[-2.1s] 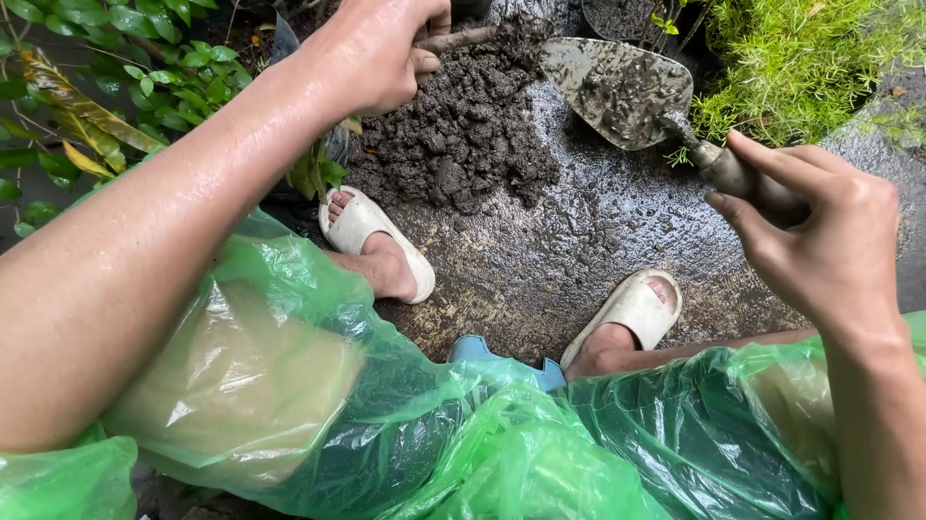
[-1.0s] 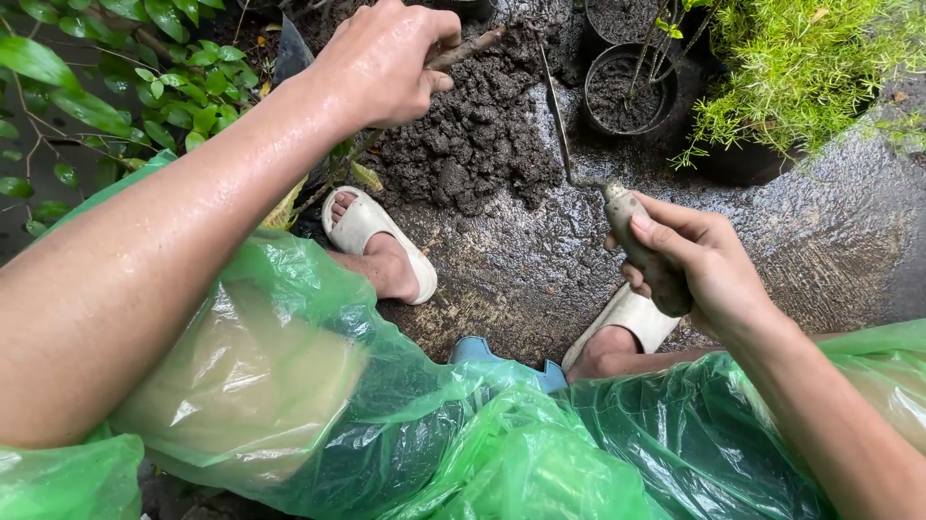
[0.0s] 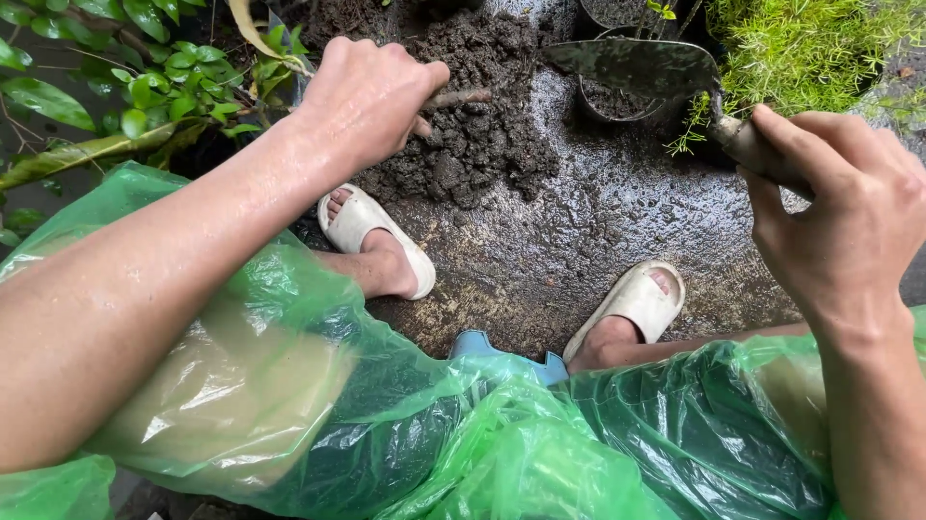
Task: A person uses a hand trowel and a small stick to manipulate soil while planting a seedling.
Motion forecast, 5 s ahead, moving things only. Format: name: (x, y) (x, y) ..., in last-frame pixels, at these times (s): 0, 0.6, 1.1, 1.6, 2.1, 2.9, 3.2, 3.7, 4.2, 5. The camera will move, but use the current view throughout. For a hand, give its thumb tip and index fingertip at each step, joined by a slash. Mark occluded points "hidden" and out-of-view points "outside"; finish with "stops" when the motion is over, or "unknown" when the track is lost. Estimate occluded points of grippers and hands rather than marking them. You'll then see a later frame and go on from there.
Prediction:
muddy metal hand trowel: (694, 78) (735, 71) (748, 87) (726, 99) (726, 108) (711, 110) (701, 103) (689, 114) stops
seedling with long woody stem and yellow-green leaves: (326, 84) (343, 86) (339, 96) (344, 93) (340, 96) (335, 101) (334, 99) (342, 91) (337, 94) (333, 120)
left hand: (426, 132)/(402, 91) (439, 127)/(425, 106) (440, 130)/(436, 129) (439, 136)/(440, 137) (436, 136)/(435, 139) (436, 136)/(434, 134) (435, 133)/(429, 136) (435, 138)/(432, 137) (441, 144)/(434, 135) (431, 122)/(427, 110)
right hand: (759, 141)/(762, 111) (822, 139)/(831, 91) (839, 122)/(845, 100) (821, 134)/(817, 101) (823, 136)/(819, 104) (807, 165)/(801, 117) (791, 161)/(788, 120) (789, 176)/(774, 125) (784, 179)/(776, 128) (751, 195)/(768, 144)

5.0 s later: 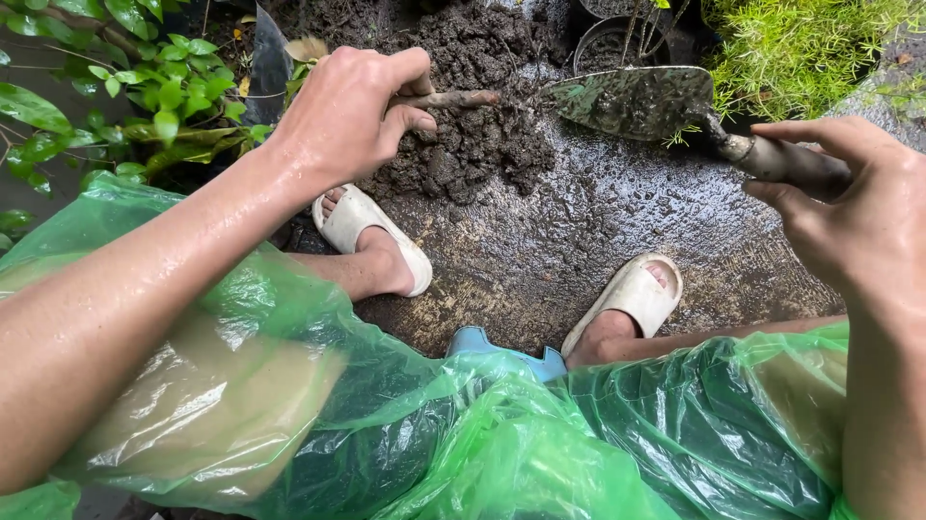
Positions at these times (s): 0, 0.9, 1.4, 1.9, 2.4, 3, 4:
muddy metal hand trowel: (683, 104) (713, 83) (690, 93) (648, 114) (633, 127) (642, 123) (676, 106)
seedling with long woody stem and yellow-green leaves: (318, 116) (310, 110) (306, 113) (310, 125) (311, 128) (320, 129) (345, 125)
left hand: (419, 115)/(414, 102) (410, 124)/(406, 111) (413, 130)/(405, 116) (407, 124)/(390, 106) (405, 127)/(392, 110) (408, 131)/(396, 113) (388, 84)/(396, 102)
right hand: (749, 183)/(767, 129) (786, 152)/(800, 112) (779, 154)/(769, 121) (702, 192)/(711, 147) (690, 214)/(698, 161) (702, 209)/(708, 158) (736, 194)/(750, 135)

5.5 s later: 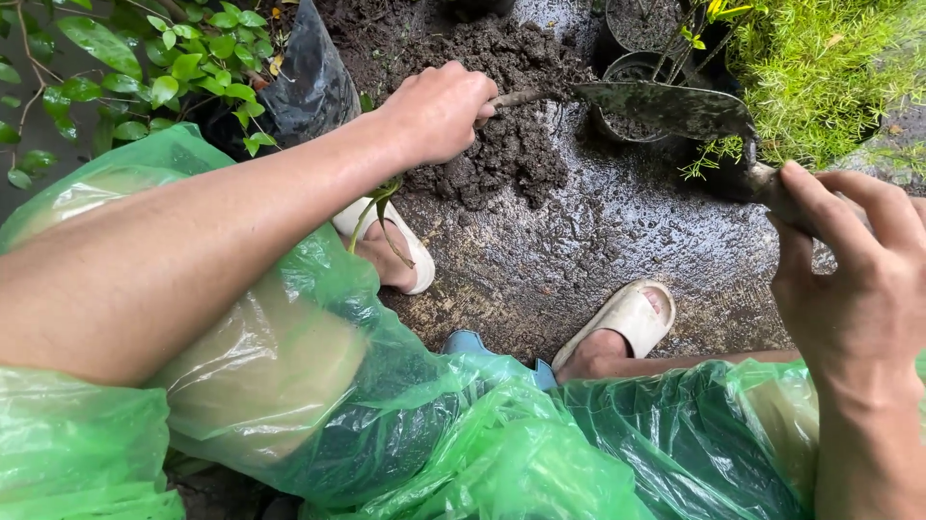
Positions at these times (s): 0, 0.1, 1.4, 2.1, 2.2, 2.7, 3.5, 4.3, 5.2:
muddy metal hand trowel: (729, 118) (724, 119) (680, 159) (658, 155) (663, 156) (675, 169) (648, 201) (656, 199) (684, 197)
seedling with long woody stem and yellow-green leaves: (412, 142) (410, 141) (413, 127) (409, 146) (404, 145) (408, 129) (421, 124) (420, 118) (420, 111)
left hand: (465, 122)/(477, 118) (461, 121)/(475, 119) (459, 111)/(465, 107) (476, 128)/(472, 122) (468, 120)/(470, 117) (453, 111)/(463, 112) (457, 106)/(479, 117) (450, 108)/(478, 119) (455, 115)/(474, 122)
right hand: (799, 211)/(792, 167) (794, 207)/(787, 168) (738, 230)/(747, 195) (707, 243)/(724, 192) (716, 245)/(732, 193) (737, 252)/(750, 204) (737, 283)/(728, 235) (747, 282)/(744, 227) (762, 279)/(766, 222)

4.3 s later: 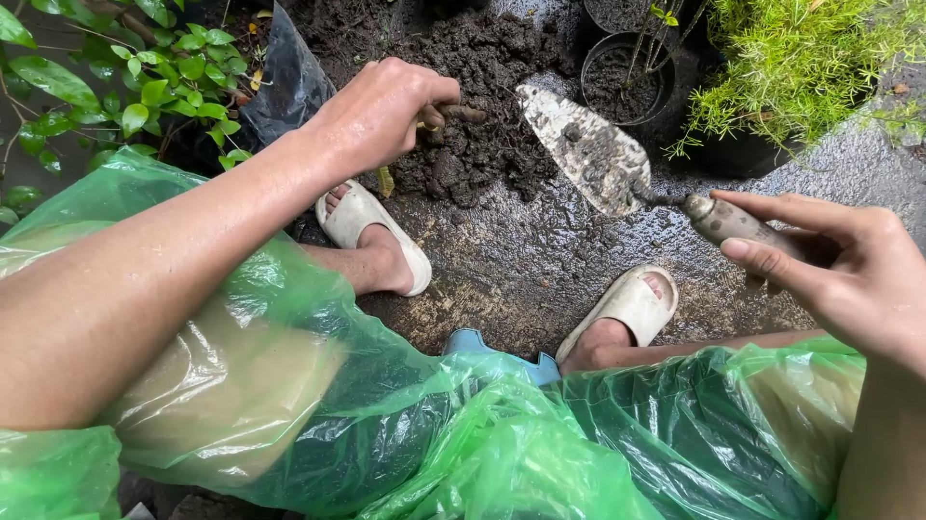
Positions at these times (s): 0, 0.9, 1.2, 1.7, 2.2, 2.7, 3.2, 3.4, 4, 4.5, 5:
muddy metal hand trowel: (631, 183) (660, 179) (649, 189) (649, 196) (652, 182) (625, 188) (595, 185) (589, 182) (578, 203) (584, 179) (610, 171)
seedling with long woody stem and yellow-green leaves: (383, 124) (383, 117) (376, 106) (363, 111) (351, 118) (315, 110) (324, 96) (324, 95) (321, 101) (340, 96) (327, 100)
left hand: (413, 111)/(443, 119) (419, 117)/(439, 123) (408, 127)/(435, 124) (416, 122)/(436, 131) (404, 133)/(430, 133) (423, 123)/(431, 116) (417, 138)/(428, 132) (416, 131)/(422, 131) (406, 129)/(408, 128) (419, 138)/(412, 141) (422, 119)/(413, 125)
right hand: (730, 261)/(723, 205) (747, 257)/(746, 197) (745, 256)/(737, 202) (746, 263)/(734, 207) (749, 259)/(726, 201) (723, 254)/(699, 206) (684, 234)/(664, 186) (672, 230)/(652, 183) (649, 245)/(628, 207) (657, 207)/(637, 178) (690, 203)/(669, 170)

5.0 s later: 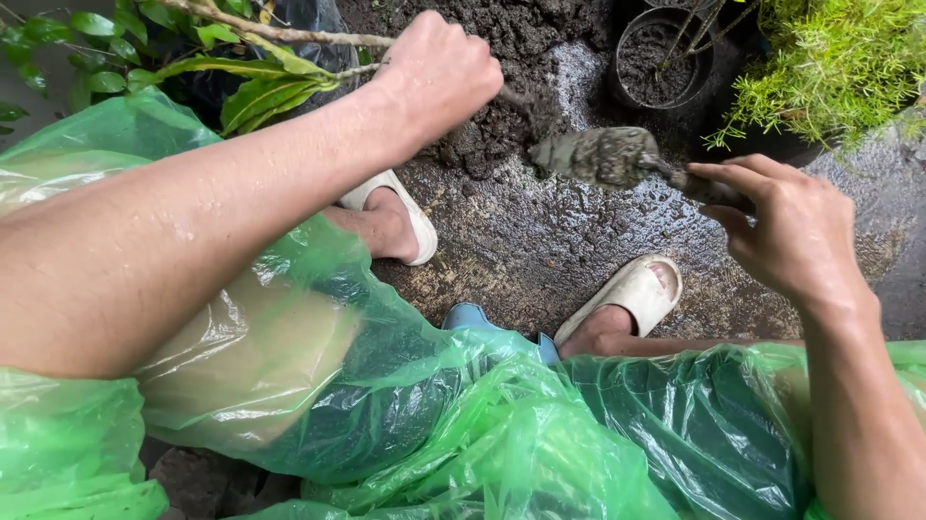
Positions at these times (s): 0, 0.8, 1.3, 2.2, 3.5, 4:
muddy metal hand trowel: (641, 160) (624, 166) (609, 170) (617, 188) (597, 203) (630, 180)
seedling with long woody stem and yellow-green leaves: (354, 39) (292, 54) (301, 66) (313, 42) (366, 49) (351, 37)
left hand: (455, 77)/(444, 82) (426, 75)/(432, 80) (440, 80)/(441, 73) (444, 84)/(438, 90) (446, 93)/(437, 99) (450, 71)/(451, 68)
right hand: (719, 203)/(703, 167) (702, 219)/(695, 175) (690, 209)/(672, 185) (706, 217)/(684, 199) (678, 217)/(659, 203) (678, 210)/(680, 184)

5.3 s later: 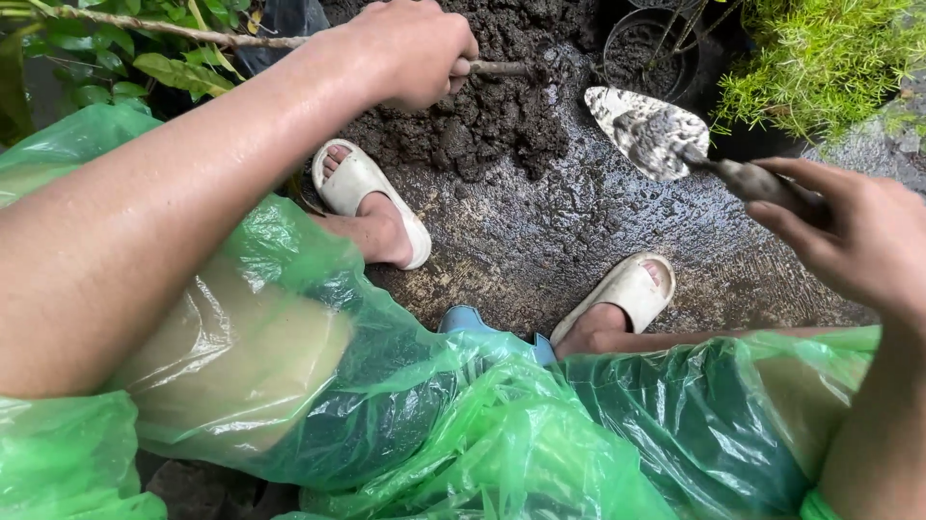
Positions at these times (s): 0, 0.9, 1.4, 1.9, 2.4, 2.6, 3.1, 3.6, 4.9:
muddy metal hand trowel: (684, 152) (674, 153) (657, 153) (629, 155) (612, 152) (601, 155) (603, 135) (616, 115) (657, 119)
seedling with long woody stem and yellow-green leaves: (284, 42) (269, 51) (265, 57) (267, 67) (269, 111) (266, 111) (282, 120) (293, 120) (314, 116)
left hand: (427, 76)/(442, 96) (439, 66)/(441, 94) (436, 65)/(440, 97) (432, 74)/(440, 88) (447, 82)/(440, 82) (445, 76)/(437, 78) (457, 51)/(465, 60) (458, 62)/(462, 69) (431, 64)/(457, 51)
right hand: (756, 205)/(763, 165) (764, 220)/(758, 164) (751, 217)/(740, 162) (715, 214)/(706, 168) (678, 213)/(682, 171) (675, 213)/(673, 175) (673, 203)/(669, 166) (651, 196)/(677, 140) (718, 210)/(724, 152)

